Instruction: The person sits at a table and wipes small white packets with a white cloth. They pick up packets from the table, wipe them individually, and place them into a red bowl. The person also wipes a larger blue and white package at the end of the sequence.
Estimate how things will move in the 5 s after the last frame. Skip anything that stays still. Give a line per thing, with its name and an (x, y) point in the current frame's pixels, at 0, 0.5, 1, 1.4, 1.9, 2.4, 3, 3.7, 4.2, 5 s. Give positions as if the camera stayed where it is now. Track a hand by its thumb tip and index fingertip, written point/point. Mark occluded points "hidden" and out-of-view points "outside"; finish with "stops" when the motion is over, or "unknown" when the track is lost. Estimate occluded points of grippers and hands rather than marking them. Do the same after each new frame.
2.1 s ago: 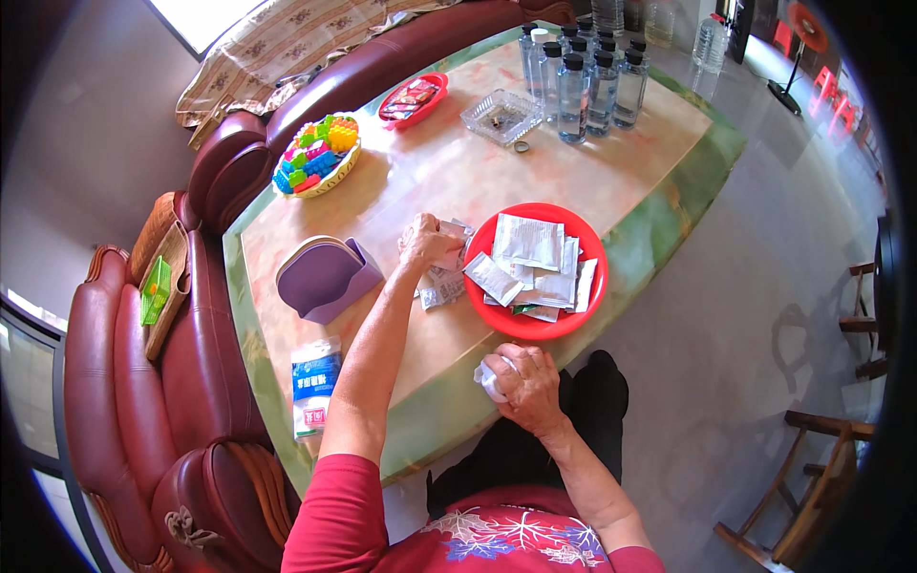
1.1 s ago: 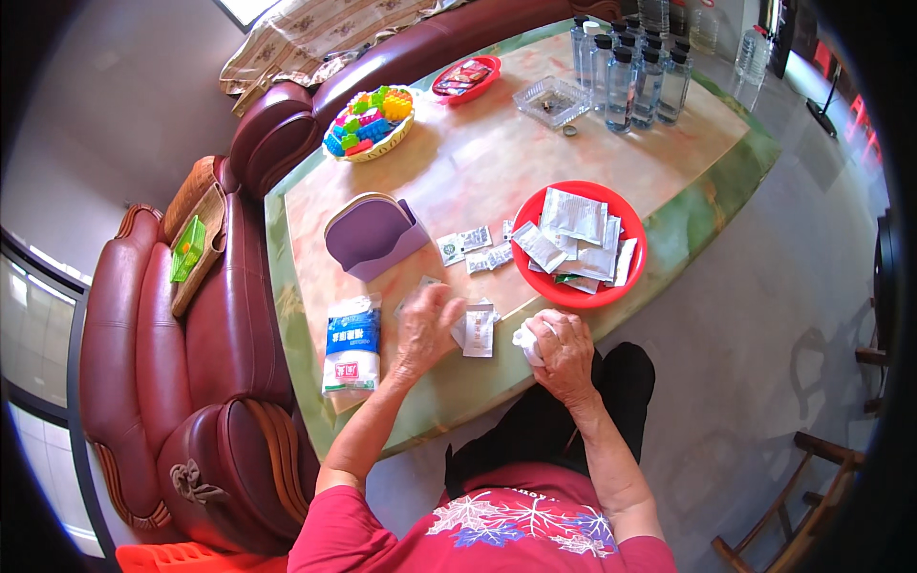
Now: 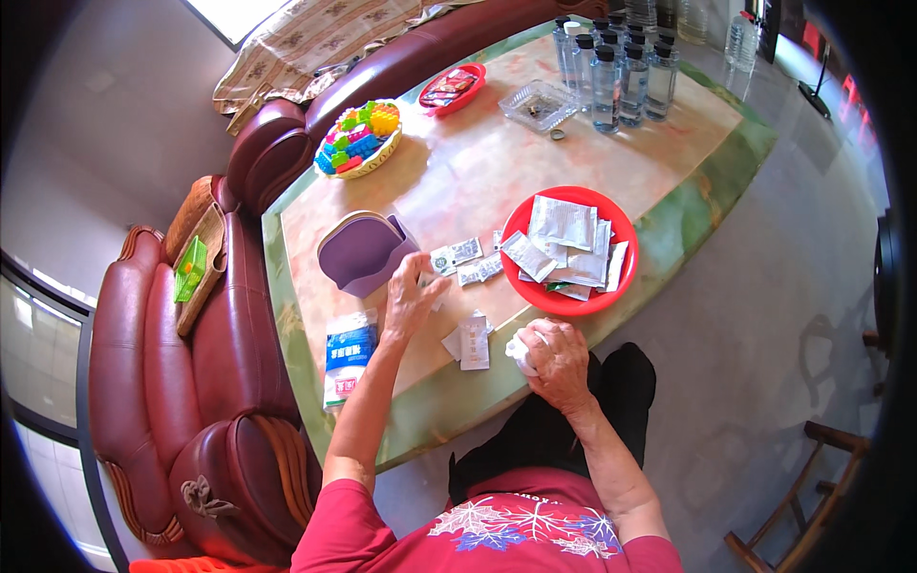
white cloth: (520, 352) (519, 354) (518, 352) (494, 346) (504, 344) (511, 347) (542, 363) (542, 376) stops
small printed white packet: (427, 281) (455, 253) (438, 294) (501, 310) hidden hidden (511, 337) (520, 207) (530, 213) (524, 220)
small white sachet with dark print: (466, 251) (465, 250) (440, 263) hidden hidden hidden (508, 322) (514, 208) (523, 215) hidden
left hand: (448, 282)/(430, 261) (467, 258)/(450, 244) (430, 262)/(437, 261) (486, 320)/(494, 301) (491, 333)/(506, 319) (499, 341)/(512, 322) (497, 332)/(507, 316) (518, 207)/(508, 197) (516, 210)/(517, 199) (491, 269)/(475, 265)
right hand: (524, 355)/(524, 332) (523, 356)/(523, 334) (526, 355)/(522, 331) (500, 348)/(500, 320) (507, 350)/(504, 322) (515, 353)/(508, 321) (532, 360)/(531, 340) (539, 378)/(544, 355) (539, 381)/(542, 358) (548, 377)/(546, 356)

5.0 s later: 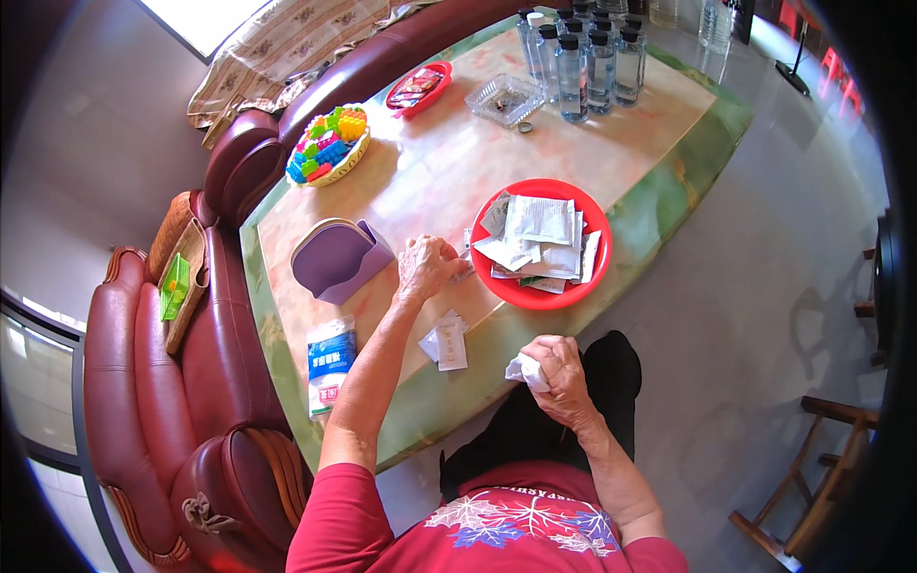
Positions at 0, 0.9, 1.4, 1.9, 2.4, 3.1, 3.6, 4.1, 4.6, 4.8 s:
white cloth: (526, 371) (533, 370) (529, 369) (524, 345) (505, 330) (510, 333) (512, 385) (506, 382) (503, 378) (502, 404)
bunch of small printed packets: (463, 268) (463, 267) (464, 261) (476, 322) (495, 345) (503, 349) (511, 353) (504, 350) stops
small grey-printed packet: hidden (453, 229) (424, 251) (392, 277) stops
left hand: (466, 266)/(450, 263) (450, 240)/(443, 234) (472, 266)/(453, 259) (467, 315)/(484, 302) (482, 350)/(507, 331) (501, 363)/(518, 344) (509, 368)/(518, 350) (497, 355)/(509, 335) (499, 355)/(505, 327) (492, 350)/(495, 327)
right hand: (530, 372)/(525, 351) (533, 372)/(530, 350) (530, 371)/(528, 348) (520, 351)/(524, 326) (502, 339)/(503, 308) (511, 339)/(511, 316) (520, 388)/(512, 364) (512, 379)/(510, 355) (507, 380)/(506, 352) (505, 407)/(498, 379)

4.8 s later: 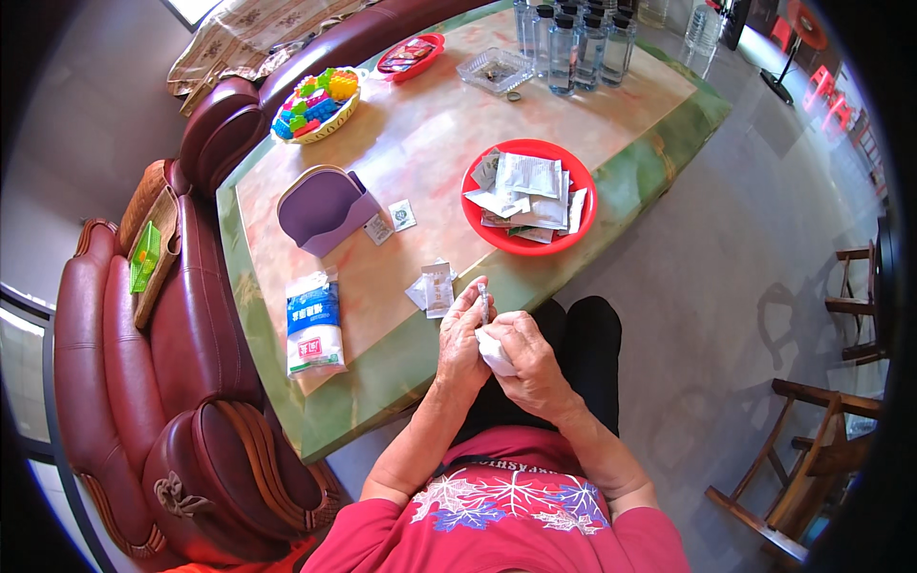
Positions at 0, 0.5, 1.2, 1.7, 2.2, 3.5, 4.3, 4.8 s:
white cloth: (494, 351) (537, 290) (523, 321) (532, 329) (546, 336) stops
bunch of small printed packets: (484, 302) (509, 318) (492, 301) (478, 271) (490, 239) (508, 230) stops
small packet with green logo: (403, 215) (403, 215) (403, 215) (403, 215) (403, 215) (396, 216) (376, 295) (386, 289)
small grey-printed packet: (378, 229) (378, 229) (378, 229) (378, 229) (378, 229) (376, 224) (360, 300) (364, 296)
left hand: (481, 299)/(482, 278) (495, 312)/(495, 299) (485, 304)/(479, 293) (465, 270)/(460, 265) (481, 231)/(465, 224) (423, 240)/(397, 223) (390, 310)/(353, 299) (366, 296)/(358, 295)
right hand: (496, 355)/(491, 323) (533, 296)/(534, 267) (522, 330)/(521, 297) (523, 340)/(529, 311) (534, 339)/(544, 319) stops

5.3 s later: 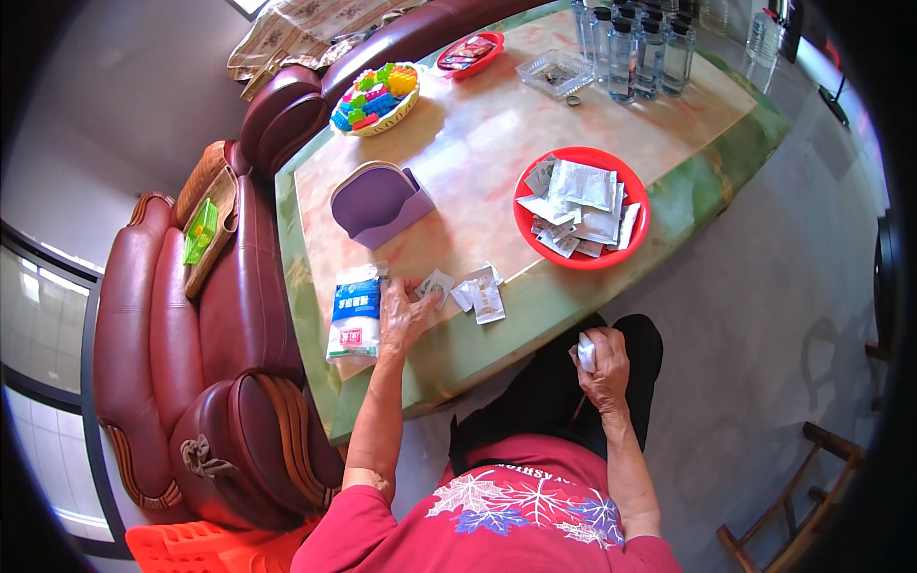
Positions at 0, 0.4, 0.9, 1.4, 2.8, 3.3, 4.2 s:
white cloth: (586, 352) (583, 352) (550, 349) (569, 332) (560, 356) (584, 361) (564, 389)
small packet with green logo: (436, 286) (423, 290) (527, 336) (548, 341) (533, 341) (554, 350) (540, 382)
left hand: (436, 293)/(419, 288) (428, 290)/(420, 289) (534, 344)/(538, 322) (545, 345)/(552, 328) (534, 343)/(536, 331) (544, 344)/(549, 337) (540, 359)/(543, 365)
right hand: (576, 350)/(586, 332) (574, 350)/(586, 332) (544, 355)/(550, 324) (563, 336)/(576, 308) (558, 357)/(557, 328) (561, 361)/(569, 341) (570, 398)/(564, 380)

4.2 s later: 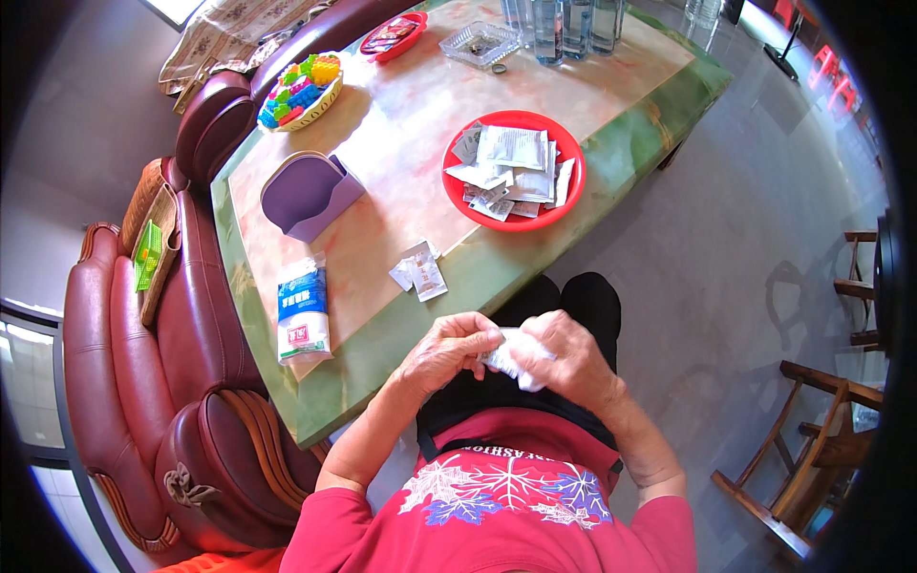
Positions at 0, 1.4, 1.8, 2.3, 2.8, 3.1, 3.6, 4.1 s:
white cloth: (521, 357) (494, 300) (483, 309) (489, 314) (488, 310) (499, 308) (522, 291) (520, 291)
small packet with green logo: (496, 352) (483, 318) (483, 309) (483, 296) (482, 284) (486, 292) (480, 266) (460, 187)
left hand: (492, 329)/(496, 335) (470, 299)/(476, 297) (467, 296)/(474, 298) (476, 297)/(478, 301) (469, 290)/(475, 296) (472, 291)/(476, 298) (462, 263)/(467, 263) (443, 186)/(446, 193)
right hand: (530, 366)/(520, 347) (497, 318)/(486, 283) (493, 322)/(474, 293) (503, 321)/(485, 289) (495, 327)/(482, 292) (507, 324)/(496, 291) (524, 306)/(517, 269) (521, 305)/(515, 271)

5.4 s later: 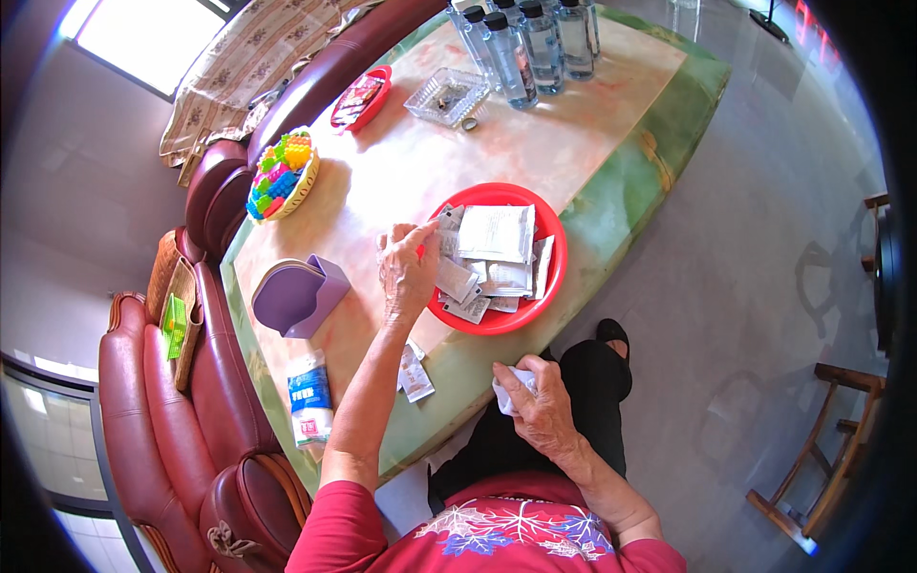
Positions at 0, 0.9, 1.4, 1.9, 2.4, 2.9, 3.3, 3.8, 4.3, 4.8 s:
white cloth: (513, 388) (521, 377) (465, 399) (478, 364) (450, 395) (433, 382) (462, 391) (436, 398) (511, 379) (453, 397)
long white packet with orange print: (414, 375) (406, 374) (439, 393) (443, 390) (429, 400) (427, 402) (432, 402) (425, 392) (418, 381) (438, 381)
left hand: (438, 239)/(432, 224) (422, 380)/(393, 362) (440, 394)/(442, 378) (433, 393)/(445, 379) (433, 393)/(439, 379) (432, 392)/(437, 383) (434, 393)/(441, 382) (434, 390)/(443, 384) (415, 385)/(417, 378) (446, 412)/(444, 407)
right hand: (516, 402)/(497, 368) (522, 388)/(506, 358) (476, 403)/(458, 380) (476, 380)/(462, 358) (462, 404)/(441, 380) (442, 395)/(427, 364) (482, 397)/(458, 372) (448, 408)/(424, 384) (524, 381)/(504, 357) (465, 412)/(440, 392)

